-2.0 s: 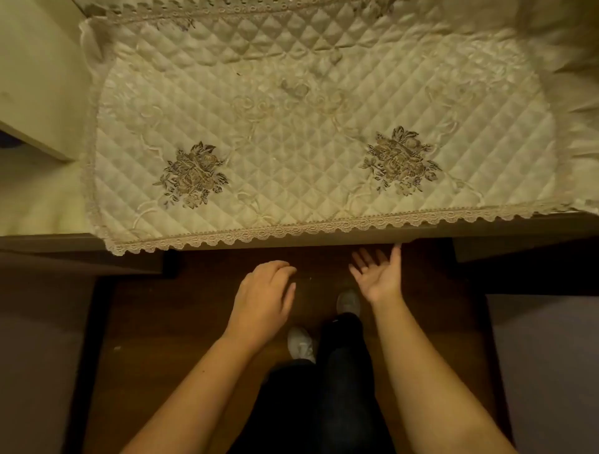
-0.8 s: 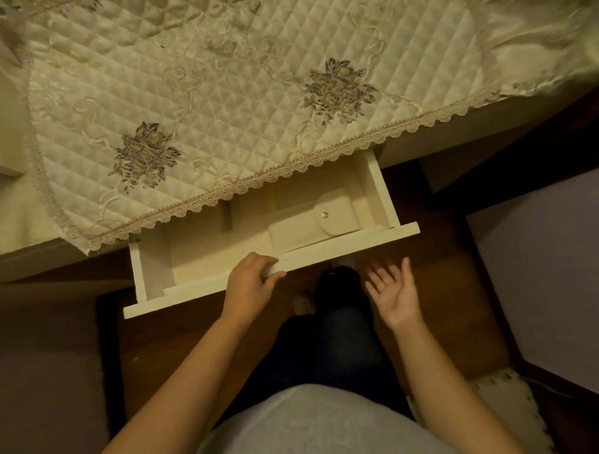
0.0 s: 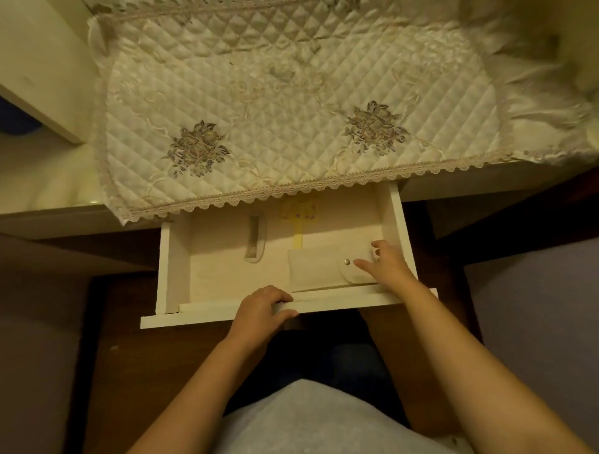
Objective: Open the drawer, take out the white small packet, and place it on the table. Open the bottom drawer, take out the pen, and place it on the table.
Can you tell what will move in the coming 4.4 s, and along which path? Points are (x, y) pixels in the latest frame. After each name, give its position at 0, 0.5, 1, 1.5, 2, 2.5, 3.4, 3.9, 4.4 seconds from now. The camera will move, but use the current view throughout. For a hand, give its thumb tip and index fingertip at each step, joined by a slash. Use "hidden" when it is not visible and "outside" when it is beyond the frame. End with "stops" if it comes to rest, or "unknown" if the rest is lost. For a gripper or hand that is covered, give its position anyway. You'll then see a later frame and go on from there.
wide white drawer: (285, 262) (285, 261) (285, 261) (285, 261) (285, 231) (288, 211) stops
white snap-button pouch: (332, 267) (328, 265) (320, 189) (311, 127) (310, 121) stops
left hand: (297, 308)/(293, 296) (286, 307)/(277, 297) (285, 308)/(278, 296) (283, 300)/(275, 288) (277, 245)/(252, 190) (271, 215)/(255, 179) (226, 226)/(210, 214) (113, 408)/(121, 400) outside
right hand: (353, 260)/(371, 242) (347, 262)/(360, 247) (354, 189)/(361, 178) (353, 148)/(366, 134) (344, 156)/(349, 143) (342, 159)/(349, 150) (325, 185)/(320, 173) (211, 258)/(218, 252) (70, 314)/(87, 307)

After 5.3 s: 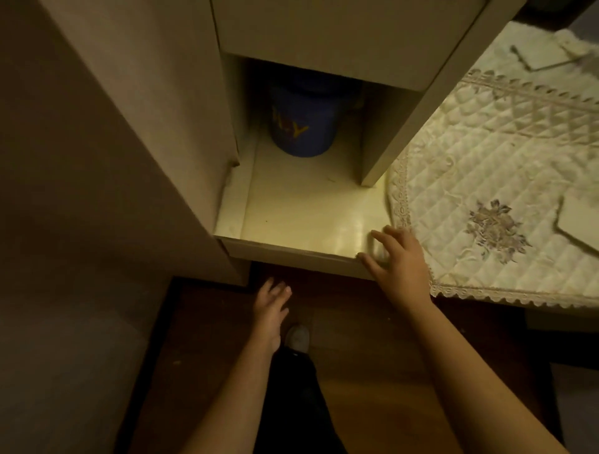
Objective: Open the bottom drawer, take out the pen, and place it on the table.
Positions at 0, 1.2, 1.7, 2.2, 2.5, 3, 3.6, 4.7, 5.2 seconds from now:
small white drawer: (299, 261) (315, 295) (317, 304) (313, 312) (314, 317) (314, 317) (314, 317) (314, 317) (312, 306)
black pen: hidden (357, 335) (357, 335) (357, 335) (342, 349) (338, 351) (338, 348) (344, 343) (424, 379)
thin silver tool: hidden (314, 352) (314, 352) (314, 352) (314, 352) (307, 351) (310, 335) (317, 318) (385, 308)
left hand: (289, 290)/(274, 277) (268, 333)/(278, 327) (273, 351)/(256, 313) (275, 362)/(259, 345) (270, 383)/(255, 368) (273, 379)/(255, 367) (276, 376)/(257, 360) (272, 374)/(256, 357) (275, 348)/(265, 326)
right hand: (359, 256)/(371, 234) (358, 253)/(372, 234) (361, 258)/(371, 236) (350, 332)/(347, 315) (338, 350)/(337, 326) (334, 347)/(333, 330) (334, 344)/(328, 331) (323, 324)/(326, 319) (377, 313)/(378, 313)

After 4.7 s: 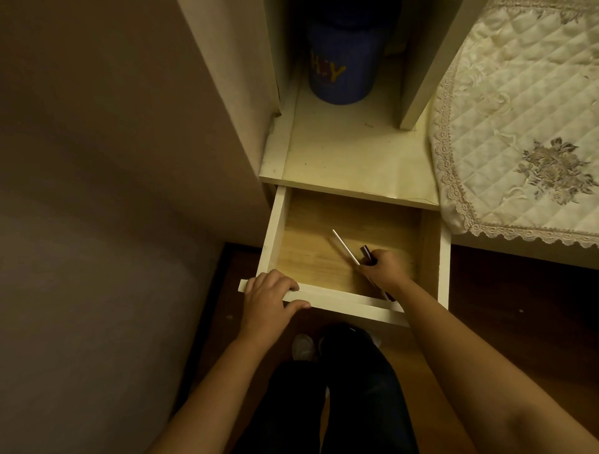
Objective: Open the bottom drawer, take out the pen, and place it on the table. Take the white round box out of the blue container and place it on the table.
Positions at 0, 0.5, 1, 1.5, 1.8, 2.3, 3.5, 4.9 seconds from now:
small white drawer: (351, 257) (348, 247) (360, 214) (365, 204) (363, 193) stops
black pen: (376, 271) (438, 259) (494, 228) (548, 202) outside outside outside outside
thin silver tool: (353, 256) (417, 223) (485, 192) (542, 167) (588, 155) (549, 144) stops
blue container: (345, 58) (345, 58) (345, 58) (345, 58) (345, 58) (345, 58) (345, 58) (363, 118)
left hand: (309, 298)/(295, 285) (313, 276)/(304, 257) (323, 204)/(322, 164) (330, 199)/(323, 170) (430, 188)/(420, 157) (490, 190)/(480, 153) (364, 99)/(320, 59) (359, 148)/(324, 103)
right hand: (359, 266)/(362, 264) (409, 237)/(410, 237) (466, 208)/(467, 209) (518, 187)/(520, 189) (565, 170)/(573, 176) outside/(592, 152) (408, 93)/(413, 62) (369, 140)/(427, 68)

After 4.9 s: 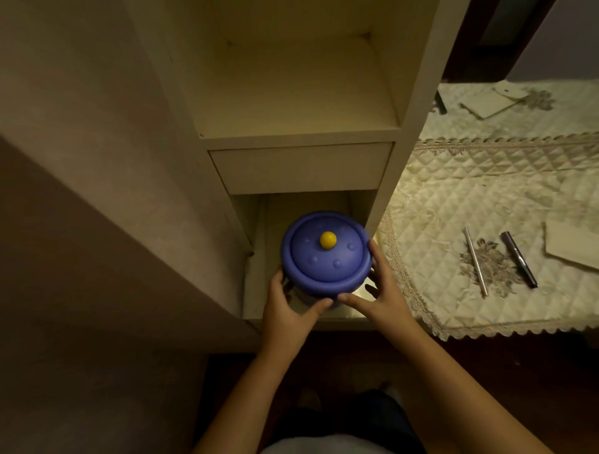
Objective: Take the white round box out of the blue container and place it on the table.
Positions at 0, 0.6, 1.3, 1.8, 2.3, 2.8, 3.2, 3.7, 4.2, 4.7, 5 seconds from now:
blue container: (326, 271) (330, 271) (330, 267) (330, 267) (330, 267) (330, 267) (328, 268) (322, 256) (315, 224) stops
blue lid with yellow knob: (327, 248) (330, 249) (282, 247) (257, 255) (307, 247) (332, 251) (329, 249) (324, 238) (316, 205) stops
white round box: hidden hidden (330, 258) (320, 254) (371, 241) (455, 262) (444, 262) (445, 269) (458, 269) (474, 283) (450, 247)
left hand: (328, 300)/(291, 261) (333, 244)/(327, 228) (271, 244)/(266, 228) (247, 254)/(238, 237) (302, 240)/(299, 225) (333, 247)/(330, 235) (348, 268)/(312, 223) (352, 279)/(284, 242) (339, 229)/(282, 212) (331, 249)/(301, 237) (360, 274)/(348, 258)
right hand: (335, 294)/(366, 237) (346, 280)/(364, 232) (325, 258)/(324, 224) (309, 265)/(306, 230) (366, 245)/(378, 203) (461, 254)/(472, 230) (449, 254)/(459, 231) (452, 261)/(458, 239) (466, 260)/(473, 240) (477, 272)/(489, 257) (437, 243)/(450, 224)

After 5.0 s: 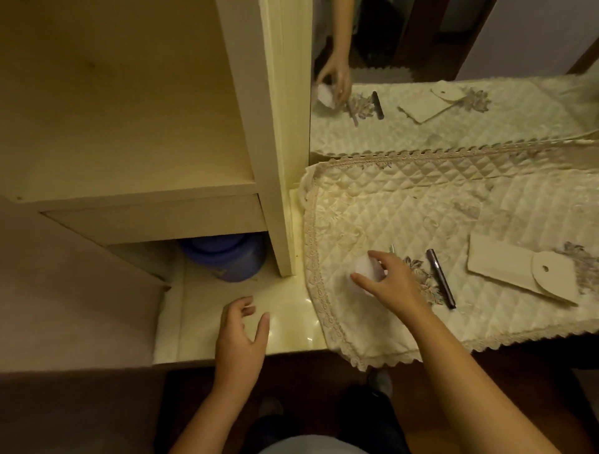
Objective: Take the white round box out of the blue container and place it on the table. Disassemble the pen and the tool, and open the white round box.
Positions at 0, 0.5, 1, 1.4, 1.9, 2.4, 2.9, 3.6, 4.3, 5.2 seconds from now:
black pen: (441, 278) (441, 278) (443, 278) (463, 263) (471, 243) (461, 243) (478, 236) outside outside (596, 229)
thin silver tool: (393, 252) (393, 252) (393, 252) (393, 252) (393, 252) (393, 252) (393, 252) (393, 252) (393, 252) (401, 273)
left hand: (266, 315)/(254, 297) (330, 314)/(322, 299) (428, 300)/(421, 289) (444, 272)/(433, 257) (463, 258)/(468, 255) (471, 239)/(471, 243) (489, 235)/(486, 228) outside outside/(584, 217) (411, 276)/(398, 275)
right hand: (351, 272)/(369, 248) (378, 274)/(381, 249) (442, 271)/(445, 265) (462, 258)/(457, 252) (481, 222)/(480, 218) (467, 232)/(468, 226) (487, 220)/(486, 212) outside outside (464, 261)/(460, 260)

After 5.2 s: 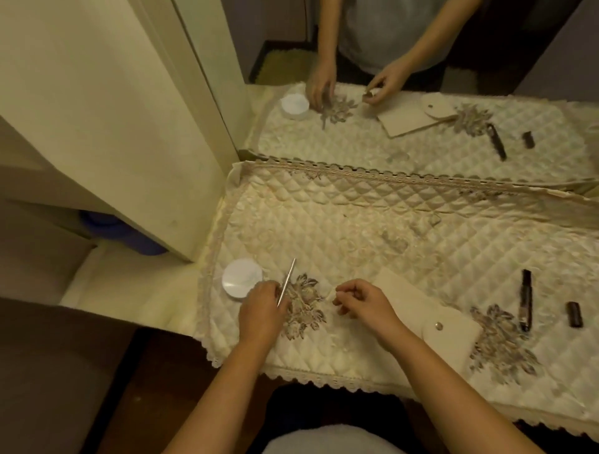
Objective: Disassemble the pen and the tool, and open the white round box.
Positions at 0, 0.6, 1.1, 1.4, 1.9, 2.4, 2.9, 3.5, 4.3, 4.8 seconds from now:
thin silver tool: (285, 287) (311, 287) (385, 283) (463, 292) (482, 302) (458, 264) (455, 271) stops
white round box: (242, 278) (242, 278) (242, 278) (242, 278) (242, 278) (242, 278) (242, 278) (242, 278) (303, 276) (336, 292)
small silver cap: hidden hidden hidden hidden (555, 260) (481, 268) (464, 266) stops
left hand: (288, 292)/(279, 289) (306, 299)/(312, 290) (387, 284)/(389, 290) (471, 293)/(469, 303) (497, 282)/(512, 290) (473, 249)/(465, 245) (451, 252)/(438, 248) (263, 296)/(235, 278) (314, 294)/(294, 248) (344, 315)/(331, 263)
right hand: (337, 293)/(335, 291) (328, 268)/(323, 267) (399, 272)/(395, 272) (474, 283)/(474, 283) (565, 256)/(562, 254) (485, 258)/(489, 266) (482, 259)/(480, 259) (325, 281)/(322, 272) (303, 277)/(315, 255) (321, 304)/(341, 268)

